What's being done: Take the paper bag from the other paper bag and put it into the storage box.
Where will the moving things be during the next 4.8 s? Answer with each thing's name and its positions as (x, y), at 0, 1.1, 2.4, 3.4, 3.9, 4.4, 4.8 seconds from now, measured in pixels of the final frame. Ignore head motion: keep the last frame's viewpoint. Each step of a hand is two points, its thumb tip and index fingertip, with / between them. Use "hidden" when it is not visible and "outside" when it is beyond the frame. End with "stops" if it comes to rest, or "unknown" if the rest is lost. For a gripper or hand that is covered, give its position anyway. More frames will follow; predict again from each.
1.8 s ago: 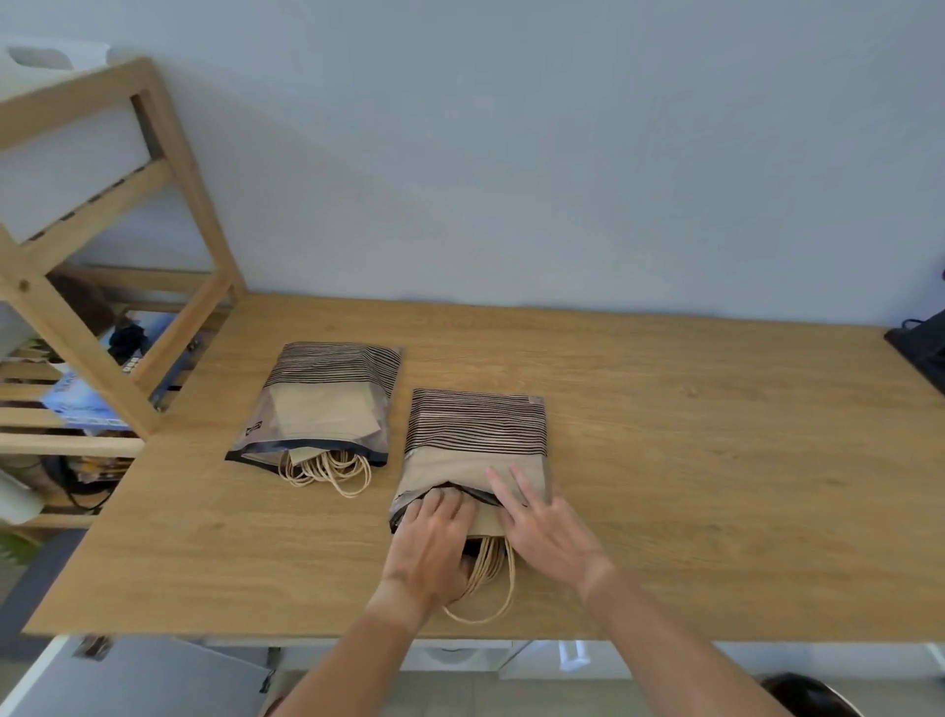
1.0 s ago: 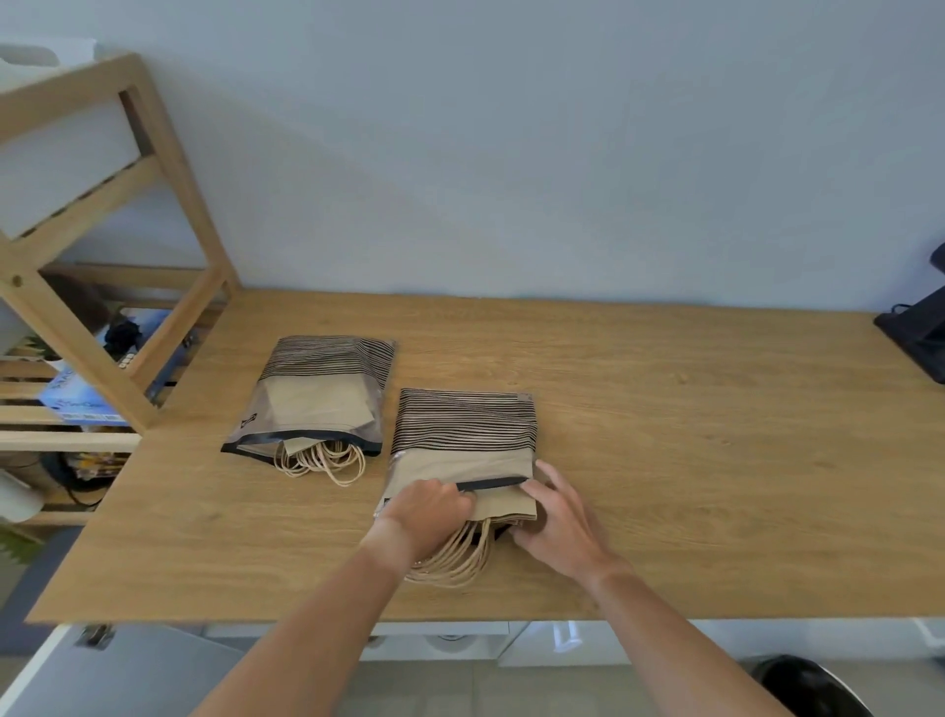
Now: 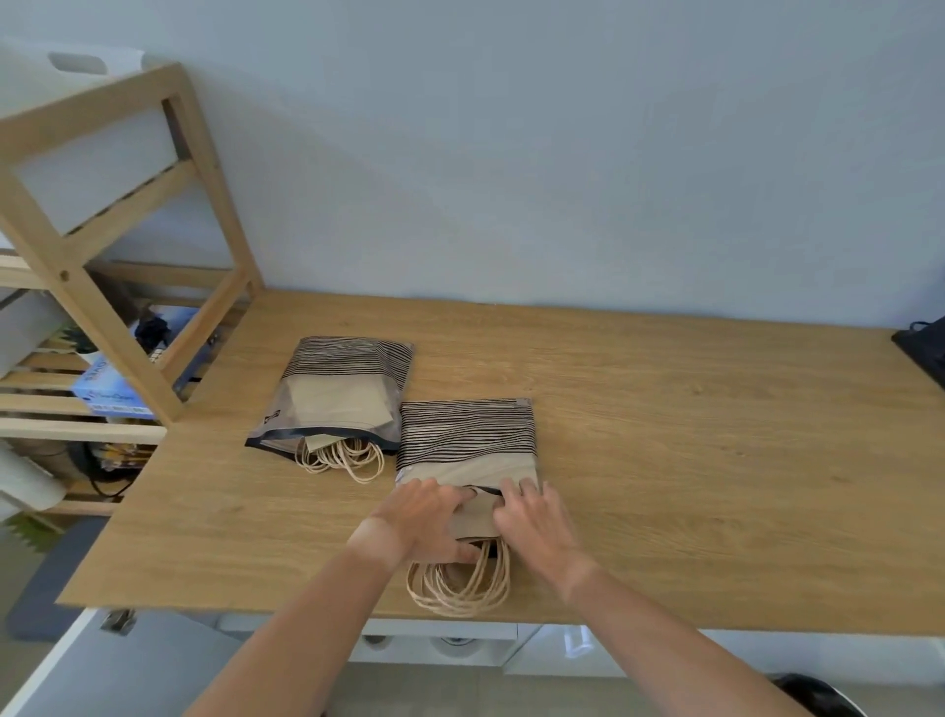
wide striped zip pouch of paper bags: (468, 458) (496, 432) (480, 432) stops
stack of brown paper bags with handles: (475, 512) (495, 504) (483, 508) (504, 557) (437, 695) (269, 615) (341, 554)
left hand: (477, 547)/(470, 490) (455, 474)/(433, 468) (413, 437)/(420, 457) (486, 538)/(451, 538) (397, 680)/(379, 652) (240, 573)/(219, 554) (349, 564)/(349, 498)
right hand: (541, 542)/(531, 536) (566, 504)/(562, 502) (544, 511)/(527, 496) (555, 671)/(542, 585) outside (303, 650)/(285, 601) (316, 485)/(340, 481)

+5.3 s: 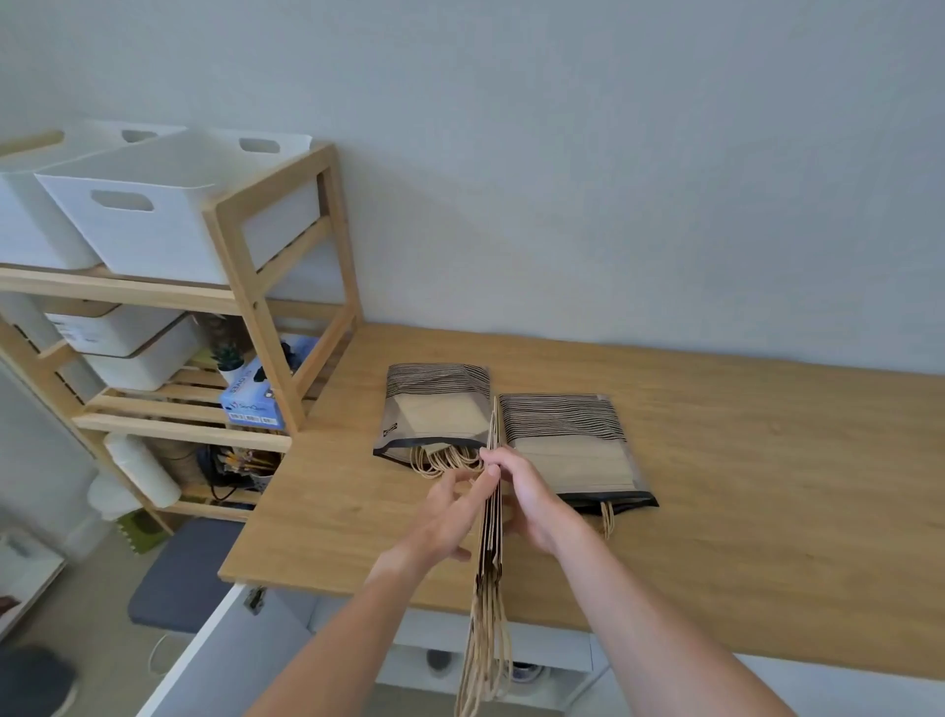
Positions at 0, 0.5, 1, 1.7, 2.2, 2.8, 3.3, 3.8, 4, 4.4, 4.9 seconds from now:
stack of brown paper bags with handles: (492, 510) (494, 507) (496, 507) (498, 514) (492, 526) (486, 490) (458, 484) (438, 483) (448, 491) (460, 477) (381, 115)
left hand: (495, 462)/(481, 467) (455, 451)/(461, 425) (505, 470)/(503, 439) (461, 472)/(468, 433) (484, 520)/(494, 492) (443, 494)/(433, 465) (432, 477)/(403, 444) (398, 465)/(404, 429) (407, 473)/(415, 446) (409, 454)/(409, 429) (298, 104)/(307, 117)
right hand: (473, 449)/(470, 453) (507, 456)/(495, 455) (491, 440)/(476, 455) (527, 456)/(495, 465) (448, 480)/(474, 468) (527, 459)/(513, 467) (556, 427)/(527, 451) (497, 447)/(481, 435) (488, 478)/(483, 466) (482, 466)/(484, 446) (421, 110)/(417, 108)

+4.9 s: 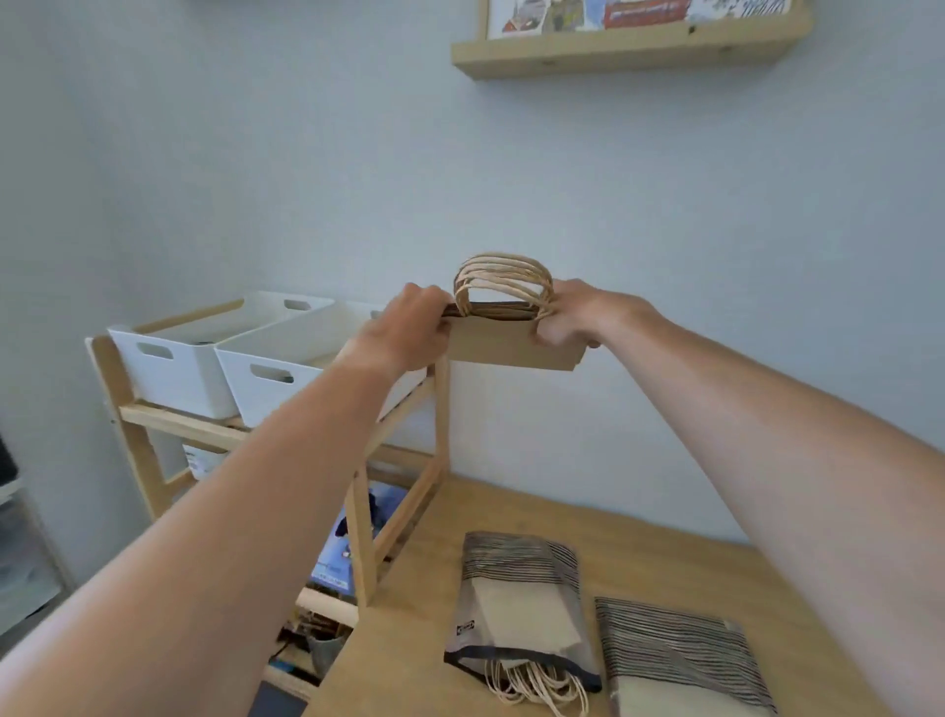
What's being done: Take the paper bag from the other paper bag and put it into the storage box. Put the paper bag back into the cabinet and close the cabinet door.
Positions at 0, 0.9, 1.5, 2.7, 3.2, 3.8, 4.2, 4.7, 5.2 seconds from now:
crumpled striped zip pouch of small paper bags: (523, 609) (523, 609) (523, 609) (523, 609) (518, 595) (516, 616) (499, 684) outside outside
stack of brown paper bags with handles: (509, 337) (327, 353) (350, 357) (343, 361) (343, 361) hidden hidden hidden hidden
left hand: (435, 322)/(441, 331) (287, 376)/(310, 368) (300, 372)/(325, 362) (487, 388)/(477, 379) (498, 597)/(472, 572) (503, 700)/(473, 608) outside/(449, 709) outside outside
right hand: (546, 328)/(541, 323) (362, 377)/(359, 375) (364, 401)/(362, 366) (499, 409)/(530, 392) (535, 606)/(578, 586) (516, 647)/(565, 609) outside/(536, 680) outside outside

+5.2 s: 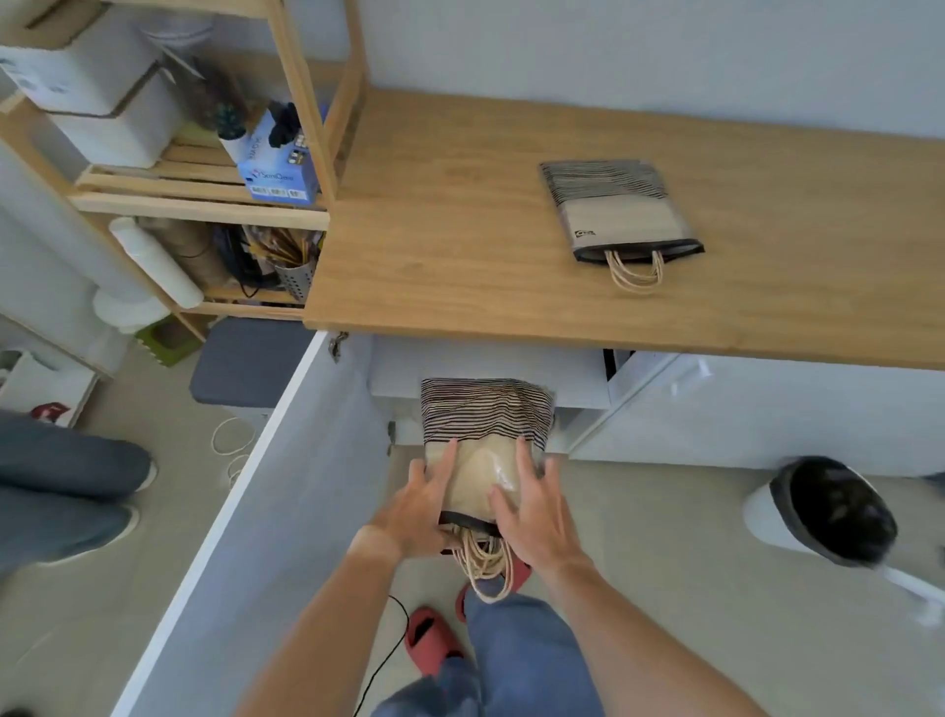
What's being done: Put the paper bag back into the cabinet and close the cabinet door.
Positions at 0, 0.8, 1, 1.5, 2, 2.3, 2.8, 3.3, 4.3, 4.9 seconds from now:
wide striped zip pouch of paper bags: (617, 208) (617, 208) (617, 208) (617, 208) (617, 208) (617, 208) (617, 208) (617, 208) (616, 212) (581, 292)
crumpled striped zip pouch of small paper bags: (483, 451) (434, 377) (432, 355) (433, 335) (429, 341) (430, 340) (427, 358) stops
left hand: (461, 542)/(455, 438) (415, 413)/(412, 381) (413, 388)/(415, 360) (403, 368)/(413, 338) (404, 381)/(398, 346) (398, 387)/(393, 351) (415, 386)/(399, 363) (515, 292)/(503, 273) (587, 229)/(575, 219) (546, 311)/(519, 280)
right hand: (490, 482)/(521, 433) (440, 398)/(460, 375) (433, 380)/(452, 358) (435, 343)/(449, 329) (433, 377)/(450, 353) (435, 384)/(453, 359) (473, 401)/(491, 377) (589, 287)/(610, 267) (637, 219)/(668, 196) (596, 315)/(627, 296)

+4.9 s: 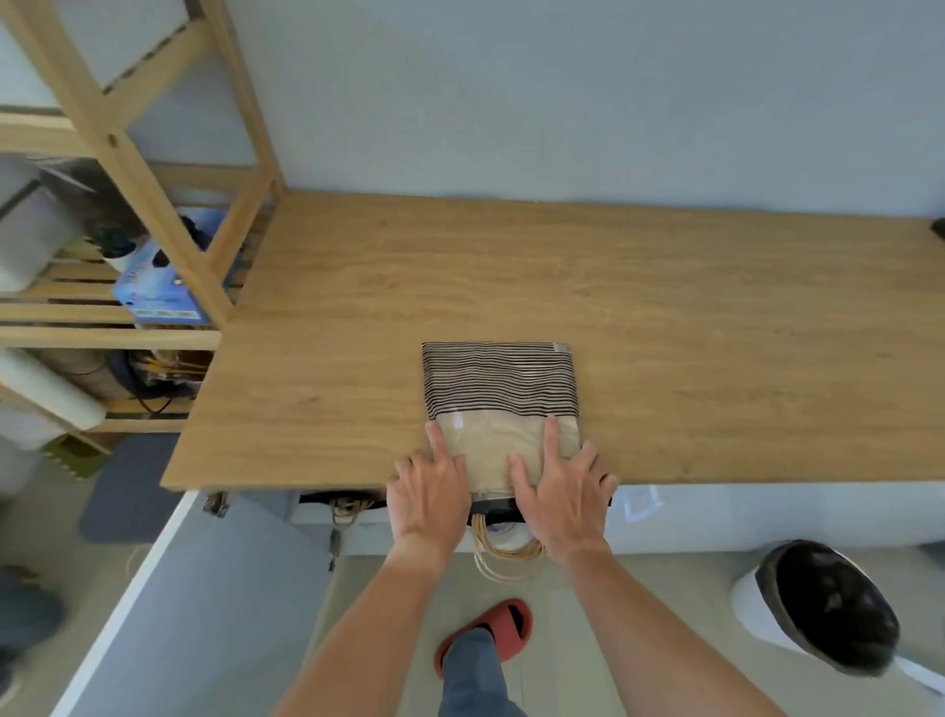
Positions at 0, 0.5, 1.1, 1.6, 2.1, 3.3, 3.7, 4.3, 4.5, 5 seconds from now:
wide striped zip pouch of paper bags: (501, 423) (462, 594) (469, 576) (475, 465) (473, 451) (477, 464) stops
white cabinet door: (207, 614) (207, 614) (207, 614) (207, 614) (207, 614) (207, 614) outside (289, 669) (346, 675) (398, 589)
left hand: (457, 455)/(426, 417) (405, 672)/(385, 616) (420, 641)/(419, 627) (449, 479)/(430, 457) (447, 459)/(428, 441) outside outside outside outside outside/(544, 660)
right hand: (517, 454)/(554, 425) (474, 657)/(526, 598) (484, 616)/(520, 573) (482, 487)/(505, 460) (478, 466)/(502, 442) outside outside outside outside outside/(619, 700)

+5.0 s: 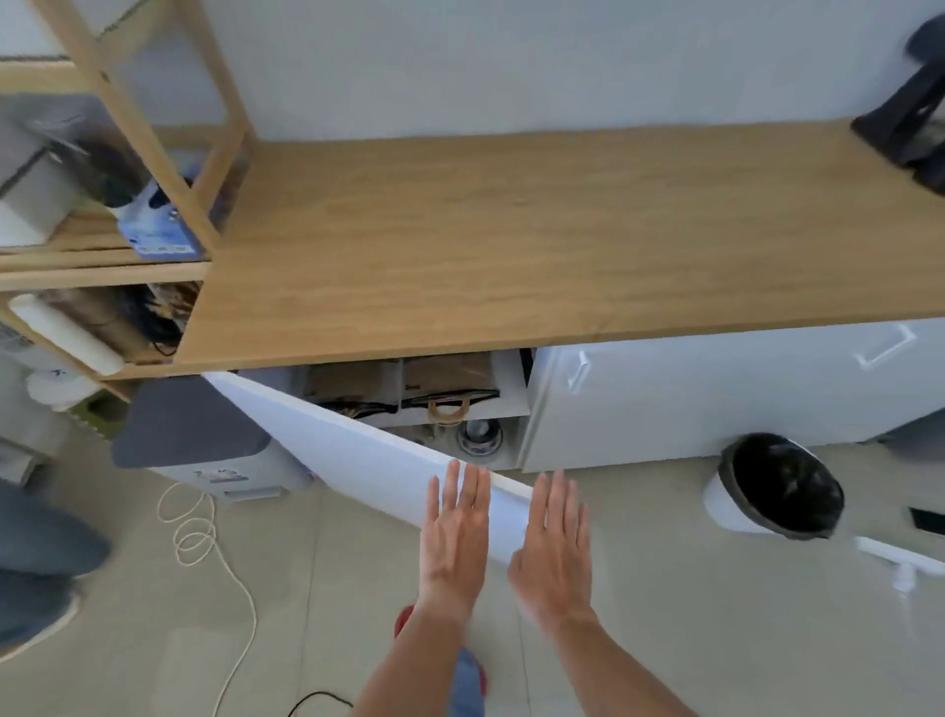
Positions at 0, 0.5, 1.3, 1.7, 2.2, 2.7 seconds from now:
white cabinet door: (376, 458) (384, 420) (404, 398) (406, 359) hidden hidden
left hand: (460, 517)/(475, 456) (477, 407)/(495, 358) (445, 325)/(428, 305) (410, 300)/(399, 290) (386, 282)/(371, 262) (399, 285)/(385, 258)
right hand: (537, 576)/(545, 497) (540, 445)/(554, 388) (515, 408)/(519, 368) (492, 325)/(494, 321) (445, 276)/(469, 256) (445, 286)/(465, 262)

